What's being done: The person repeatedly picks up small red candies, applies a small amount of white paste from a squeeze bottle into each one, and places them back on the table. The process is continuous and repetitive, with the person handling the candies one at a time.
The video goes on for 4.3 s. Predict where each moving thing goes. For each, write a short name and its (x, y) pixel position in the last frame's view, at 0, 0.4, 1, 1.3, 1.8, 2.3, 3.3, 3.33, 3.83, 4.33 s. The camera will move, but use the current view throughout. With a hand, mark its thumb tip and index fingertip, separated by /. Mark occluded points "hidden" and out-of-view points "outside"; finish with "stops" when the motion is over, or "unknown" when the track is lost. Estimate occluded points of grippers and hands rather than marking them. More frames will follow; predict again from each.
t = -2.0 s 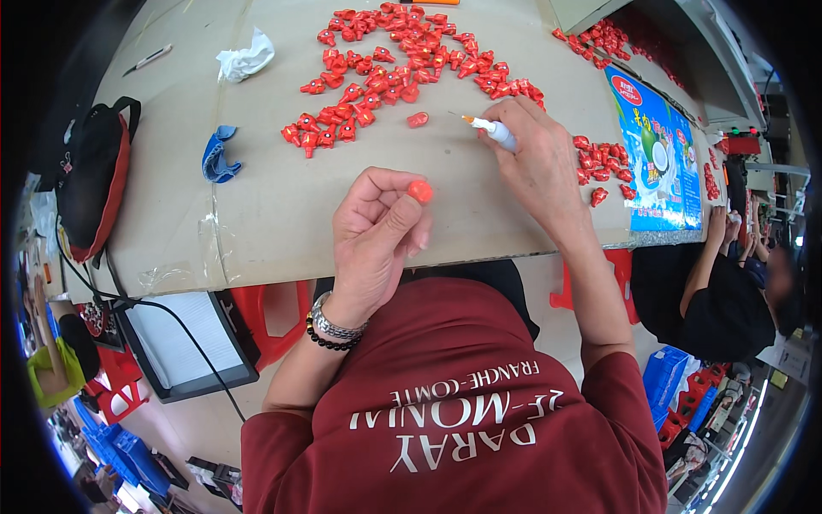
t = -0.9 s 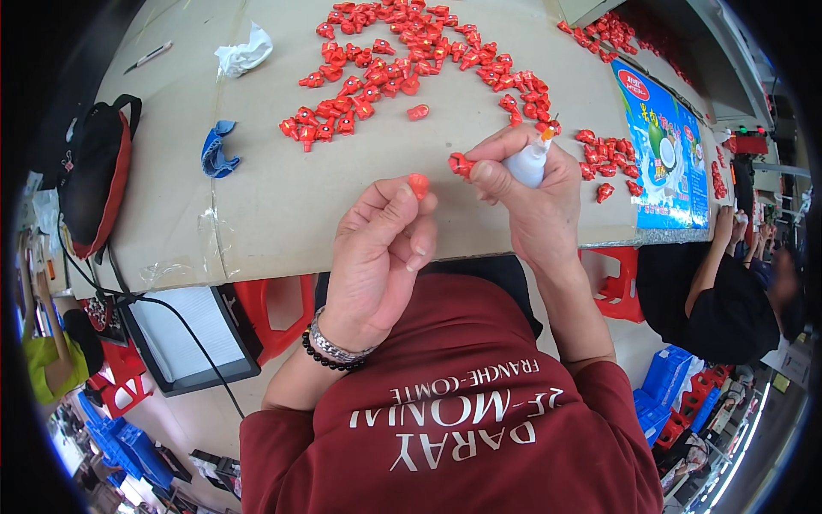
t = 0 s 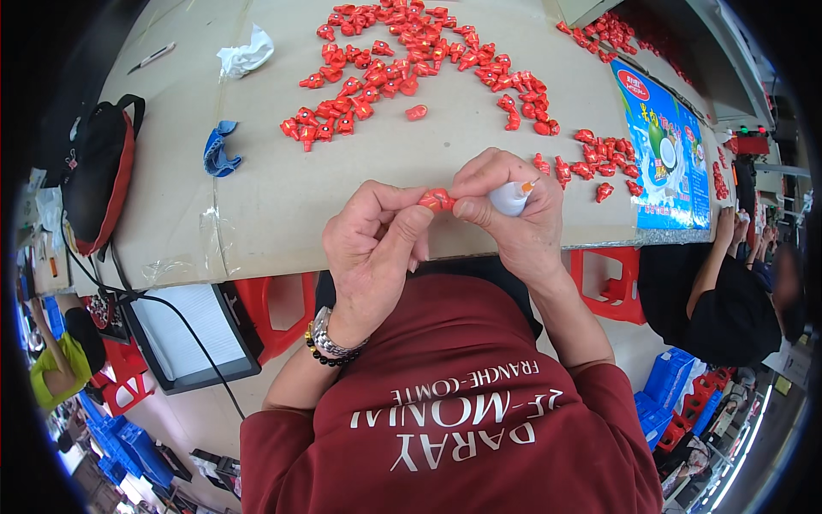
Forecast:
white squeeze bottle with needle tip: (510, 198) (509, 207) (496, 189) (486, 177) (484, 178) (495, 211) (501, 198) (501, 198) (499, 194) (509, 184)
left hand: (422, 204)/(425, 201) (427, 209)/(428, 205) (425, 196)/(430, 200) (418, 187)/(424, 203) (415, 187)/(421, 201) (424, 204)/(428, 191) (423, 191)/(430, 192) (423, 191)/(429, 192) (426, 187)/(435, 191) (426, 183)/(429, 183)
right hand: (449, 208)/(457, 193) (448, 220)/(460, 203) (446, 194)/(452, 196) (443, 183)/(448, 188) (440, 185)/(446, 190) (445, 208)/(453, 195) (450, 197)/(453, 184) (450, 197)/(454, 184) (452, 194)/(456, 184) (462, 188)/(468, 183)

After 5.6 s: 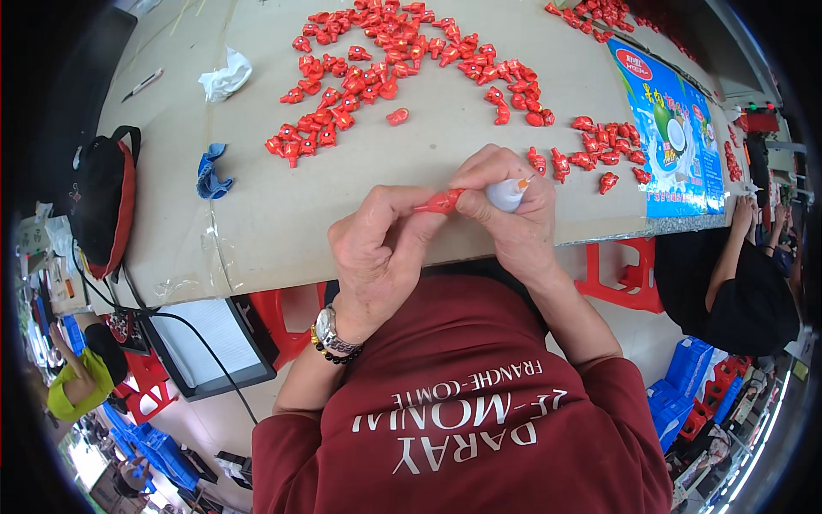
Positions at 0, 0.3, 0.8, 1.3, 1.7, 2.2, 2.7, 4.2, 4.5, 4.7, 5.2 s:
white squeeze bottle with needle tip: (506, 194) (533, 184) (544, 207) (567, 207) (576, 206) (519, 181) (489, 207) (481, 204) (480, 206) (481, 209) (470, 211)
small red toy piece: (434, 204) (499, 148) (498, 160) stops
small red toy piece: (451, 199) (508, 155) (508, 167) stops
small red toy piece: hidden hidden hidden hidden hidden (391, 176) (390, 193) stops
left hand: (432, 209)/(425, 199) (390, 149)/(378, 124) (382, 106)/(374, 99) (371, 82)/(392, 75) (364, 91)/(369, 83) (378, 179)/(394, 169) (380, 194)/(398, 185) (384, 195)/(396, 182) (380, 194)/(392, 181) (375, 190)/(391, 178) (375, 192)/(396, 184)
right hand: (453, 200)/(459, 189) (519, 164)/(519, 155) (537, 192)/(528, 173) (546, 197)/(541, 173) (546, 191)/(550, 175) (510, 194)/(518, 160) (492, 215)/(496, 196) (491, 212)/(491, 195) (490, 214)/(490, 195) (490, 216)/(490, 199) (470, 224)/(478, 201)

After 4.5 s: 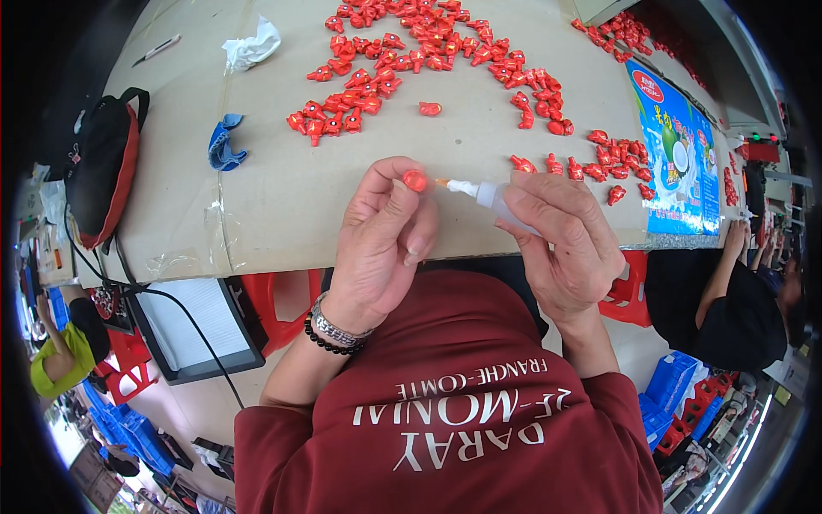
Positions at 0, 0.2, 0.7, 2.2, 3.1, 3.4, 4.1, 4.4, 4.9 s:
white squeeze bottle with needle tip: (506, 204) (509, 207) (497, 208) (515, 212) (452, 106) (504, 139) (528, 182) (529, 226) (511, 251)
small red toy piece: (415, 180) (411, 180) (413, 184) (411, 183) (397, 200) (406, 199) (431, 203) (437, 204) (440, 207)
small red toy piece: (429, 108) (429, 108) (429, 108) (429, 108) (442, 147) (448, 163) (467, 185) (460, 203) (454, 210)
left hand: (406, 182)/(418, 172) (402, 178)/(417, 168) (402, 180)/(423, 174) (404, 185)/(410, 172) (384, 202)/(397, 193) (388, 200)/(406, 190) (414, 204)/(428, 195) (422, 206)/(433, 199) (430, 211)/(437, 206)
right hand: (512, 213)/(520, 194) (514, 215)/(520, 197) (493, 221)/(509, 198) (510, 223)/(530, 195) (439, 119)/(440, 98) (451, 153)/(453, 148) (472, 190)/(474, 176) (477, 210)/(479, 197) (479, 221)/(477, 209)

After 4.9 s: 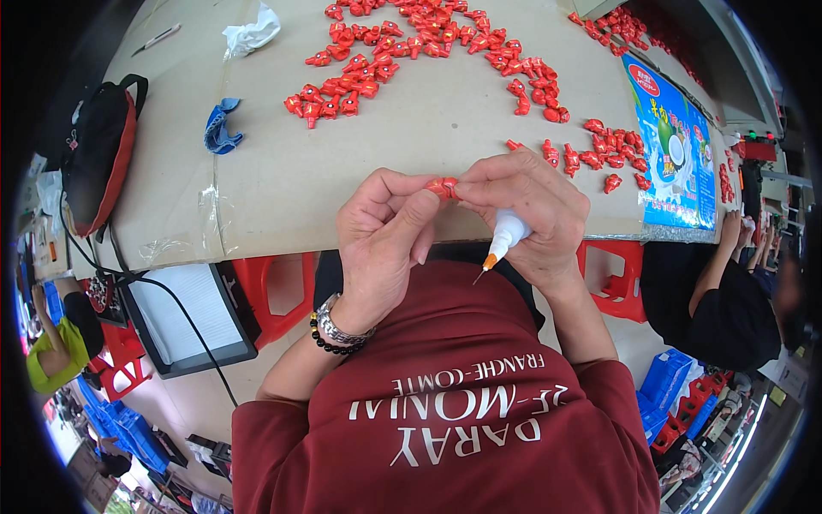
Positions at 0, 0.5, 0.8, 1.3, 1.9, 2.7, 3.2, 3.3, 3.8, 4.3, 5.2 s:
white squeeze bottle with needle tip: (507, 233) (504, 242) (511, 229) (516, 221) (506, 238) (503, 235) (507, 208) (514, 200) (515, 200) (515, 209) (560, 206)
small red toy piece: (435, 188) (440, 193) (442, 185) (449, 194) (451, 203) (452, 202) (446, 188) (447, 189) (452, 197) (459, 207) (447, 189)
small red toy piece: (450, 189) (452, 193) (453, 185) (462, 197) (461, 205) (461, 203) (461, 189) (462, 187) (467, 197) (469, 205) (465, 185)
left hand: (425, 192)/(432, 187) (432, 194)/(437, 196) (433, 191)/(435, 190) (437, 200)/(440, 196) (438, 208)/(447, 202) (443, 207)/(449, 200) (437, 196)/(436, 176) (439, 197)/(435, 173) (437, 198)/(432, 193) (442, 202)/(441, 207) (422, 186)/(422, 186)
right hand: (475, 203)/(473, 189) (462, 211)/(471, 197) (466, 200)/(471, 187) (468, 204)/(475, 190) (459, 219)/(474, 205) (461, 217)/(473, 203) (459, 202)/(470, 188) (463, 197)/(474, 185) (463, 203)/(472, 185) (458, 209)/(474, 196) (512, 194)/(522, 173)

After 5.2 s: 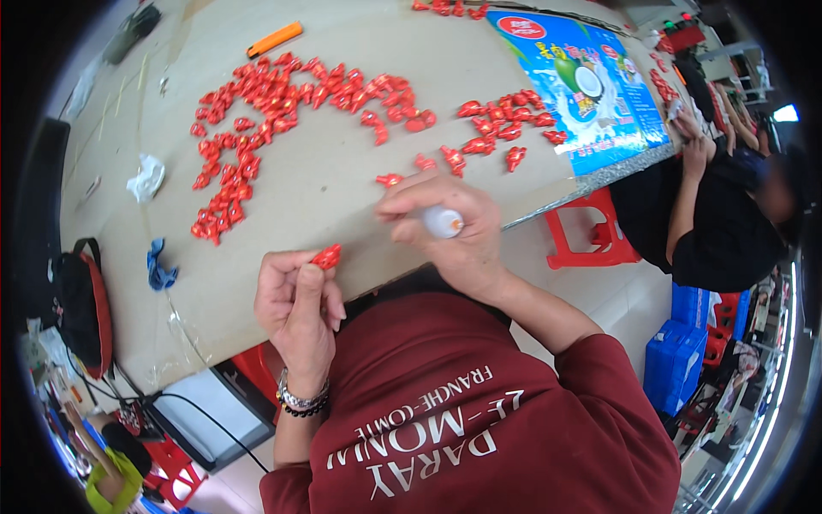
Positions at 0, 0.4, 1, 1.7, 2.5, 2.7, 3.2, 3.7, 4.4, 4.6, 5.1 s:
white squeeze bottle with needle tip: (443, 222) (503, 162) (501, 118) (559, 61) (559, 58) (512, 124) (482, 120) (448, 79) (580, 142) (592, 145) (557, 143)
small red toy piece: (322, 261) (326, 260) (322, 260) (322, 258) (340, 237) (387, 213) (415, 161) stops
small red toy piece: (333, 253) (338, 252) (334, 252) (335, 250) (352, 229) (396, 208) (425, 159) stops
bunch of red toy figures: (505, 121) (516, 112) (539, 104) (598, 92) (601, 85) stops
left hand: (308, 264)/(313, 261) (310, 262)/(315, 260) (303, 266)/(309, 263) (304, 262)/(308, 263) (331, 241)/(331, 239) (371, 215)/(367, 215) (356, 194)/(343, 179) (357, 172)/(350, 113) (474, 169)/(466, 150) (485, 156)/(476, 134) (372, 132)/(357, 124)
right hand: (390, 234)/(389, 210) (465, 163)/(468, 144) (465, 124)/(466, 91) (544, 63)/(552, 45) (524, 51)/(523, 32) (472, 119)/(465, 98) (445, 127)/(440, 107) (420, 103)/(424, 89) (528, 128)/(553, 126) (539, 129)/(565, 130) (498, 138)/(524, 130)

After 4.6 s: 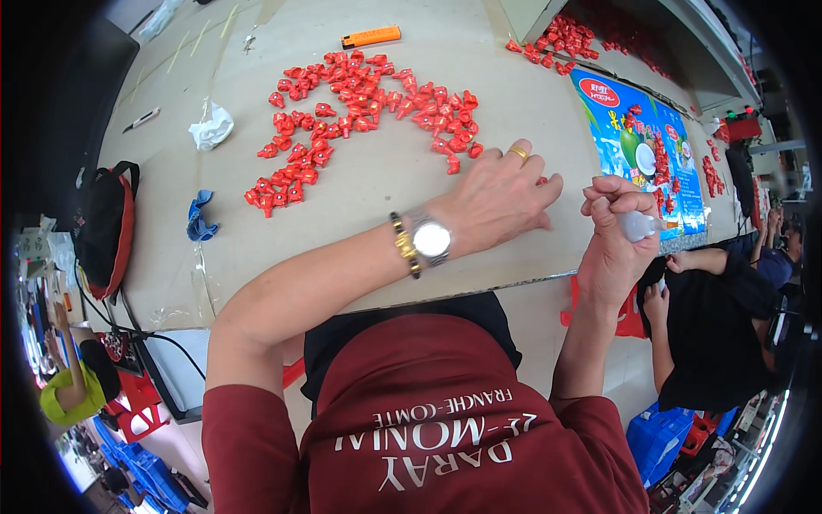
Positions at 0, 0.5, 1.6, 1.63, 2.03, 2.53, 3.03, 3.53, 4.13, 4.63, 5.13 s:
white squeeze bottle with needle tip: (638, 226) (610, 218) (473, 238) (472, 238) (451, 255) (442, 257) (446, 258) (448, 255) (454, 258) (443, 260) (449, 258)
left hand: (540, 208)/(538, 187) (445, 157)/(433, 144) (364, 241)/(378, 230) (363, 242)/(378, 231) (358, 243)/(374, 238) (365, 243)/(382, 235) (367, 246)/(380, 235) (369, 248)/(373, 235) (357, 247)/(352, 233) stops
right hand: (597, 199)/(619, 206) (560, 198)/(585, 198) (463, 260)/(484, 230) (462, 260)/(483, 232) (449, 272)/(463, 252) (450, 265)/(449, 255) (445, 271)/(456, 256) (446, 270)/(456, 255) (452, 273)/(468, 255) (442, 278)/(453, 258) (451, 268)/(459, 253)

